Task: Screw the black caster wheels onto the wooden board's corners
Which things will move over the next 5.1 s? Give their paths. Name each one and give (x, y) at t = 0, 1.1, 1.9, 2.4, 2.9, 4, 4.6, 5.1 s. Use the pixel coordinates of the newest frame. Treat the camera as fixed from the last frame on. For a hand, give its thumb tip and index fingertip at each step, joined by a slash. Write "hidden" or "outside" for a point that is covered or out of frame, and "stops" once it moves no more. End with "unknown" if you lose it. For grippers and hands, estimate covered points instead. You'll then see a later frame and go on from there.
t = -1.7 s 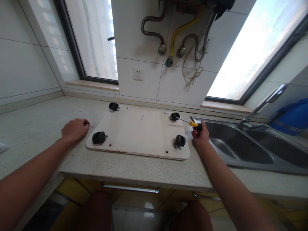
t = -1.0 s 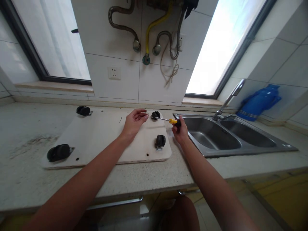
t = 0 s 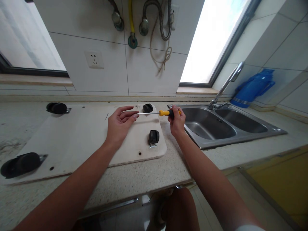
yellow and black screwdriver: (163, 113) (163, 115) (159, 110) (152, 102) (142, 112) stops
small metal screw: (137, 114) (139, 115) (142, 122) (146, 131) hidden hidden hidden hidden
left hand: (139, 115)/(133, 108) (141, 116)/(135, 109) (158, 146)/(159, 125) (156, 146)/(156, 116) (156, 147)/(160, 134) (155, 147)/(159, 136) stops

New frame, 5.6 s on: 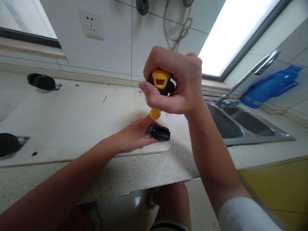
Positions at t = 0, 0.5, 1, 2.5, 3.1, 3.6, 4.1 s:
yellow and black screwdriver: (158, 99) (164, 102) (161, 100) (169, 102) (167, 97) (165, 100) (170, 97)
right hand: (146, 85)/(151, 87) (154, 91)/(163, 91) (139, 87)/(151, 96) (156, 106)/(151, 86) (155, 95)/(159, 83) (154, 103)/(149, 73) (153, 70)/(174, 84)

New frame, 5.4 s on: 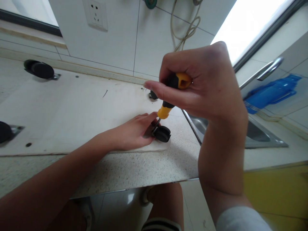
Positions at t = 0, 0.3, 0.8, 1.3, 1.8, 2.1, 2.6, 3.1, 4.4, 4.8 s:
yellow and black screwdriver: (169, 101) (167, 102) (167, 101) (166, 98) (166, 100) (165, 96) (167, 99) (159, 98) (181, 101) (181, 102)
left hand: (154, 138)/(161, 131) (154, 138)/(161, 131) (153, 138)/(159, 130) (154, 139)/(157, 132) (154, 139)/(157, 131) (154, 139)/(159, 129) (154, 138)/(157, 131) (155, 138)/(164, 128) (164, 123)/(165, 123) (164, 124)/(165, 124)
right hand: (139, 90)/(167, 92) (138, 91)/(165, 93) (136, 90)/(166, 95) (149, 94)/(161, 96) (152, 86)/(162, 86) (155, 96)/(154, 85) (148, 101)/(151, 93) (141, 102)/(148, 93) (179, 95)/(178, 72) (175, 101)/(174, 83)

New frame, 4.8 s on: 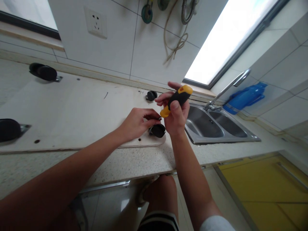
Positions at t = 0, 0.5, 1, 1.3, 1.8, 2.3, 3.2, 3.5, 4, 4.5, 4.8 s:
yellow and black screwdriver: (174, 103) (174, 103) (173, 102) (172, 102) (172, 102) (173, 103) (173, 103) (173, 104) (190, 108) (186, 109) (182, 111)
black caster wheel: (158, 131) (158, 131) (158, 131) (158, 131) (158, 131) (158, 131) (158, 131) (158, 131) (155, 130) (152, 126) (152, 126)
left hand: (160, 122)/(161, 122) (160, 122)/(160, 121) (159, 122)/(160, 121) (161, 122)/(159, 121) (161, 123)/(159, 121) (160, 123)/(159, 122) (160, 121)/(162, 122) (159, 122)/(161, 122) (155, 135)/(164, 122) stops
right hand: (170, 102)/(169, 88) (170, 100)/(168, 93) (170, 100)/(167, 93) (170, 100)/(169, 93) (167, 101)/(169, 94) (168, 102)/(170, 95) (172, 100)/(169, 91) (168, 99)/(166, 96) (217, 93)/(195, 99) (206, 91)/(190, 98) (201, 92)/(185, 100)

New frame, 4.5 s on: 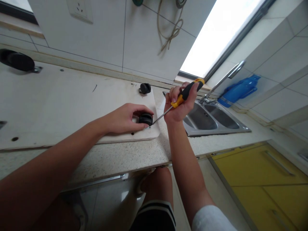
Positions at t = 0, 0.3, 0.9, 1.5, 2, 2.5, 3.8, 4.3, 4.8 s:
yellow and black screwdriver: (179, 101) (176, 102) (172, 101) (172, 101) (171, 99) (171, 101) (173, 100) (174, 100) (174, 96)
left hand: (147, 127)/(155, 117) (149, 127)/(156, 116) (147, 127)/(155, 117) (153, 125)/(156, 121) (157, 120)/(157, 120) (160, 119)/(158, 117) (153, 126)/(153, 115) stops
right hand: (200, 80)/(184, 89) (194, 81)/(179, 91) (183, 86)/(171, 95) (181, 93)/(164, 103) (167, 93)/(159, 99) (165, 97)/(159, 101) (197, 81)/(176, 87) (196, 81)/(176, 87) (182, 82)/(169, 86)

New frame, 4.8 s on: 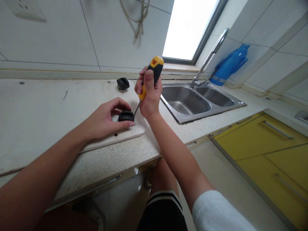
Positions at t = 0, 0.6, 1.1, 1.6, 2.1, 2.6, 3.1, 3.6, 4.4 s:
yellow and black screwdriver: (147, 85) (139, 85) (135, 82) (132, 83) (131, 83) (129, 83) (159, 88) (151, 88) (151, 86)
black caster wheel: (126, 117) (130, 122) (130, 122) (130, 122) (130, 122) (130, 122) (130, 122) (130, 122) (128, 116)
left hand: (135, 124)/(130, 111) (136, 108)/(138, 110) (137, 106)/(137, 109) (138, 105)/(136, 108) (137, 105)/(136, 108) (135, 107)/(134, 111) (127, 116)/(130, 112) (125, 107)/(131, 105) (128, 122)/(135, 109)
right hand: (147, 66)/(141, 75) (125, 81)/(124, 83) (127, 79)/(122, 87) (122, 84)/(119, 84) (120, 85)/(116, 82) (114, 87)/(116, 91) (171, 74)/(158, 80) (151, 79)/(156, 73) (154, 83)/(145, 77)

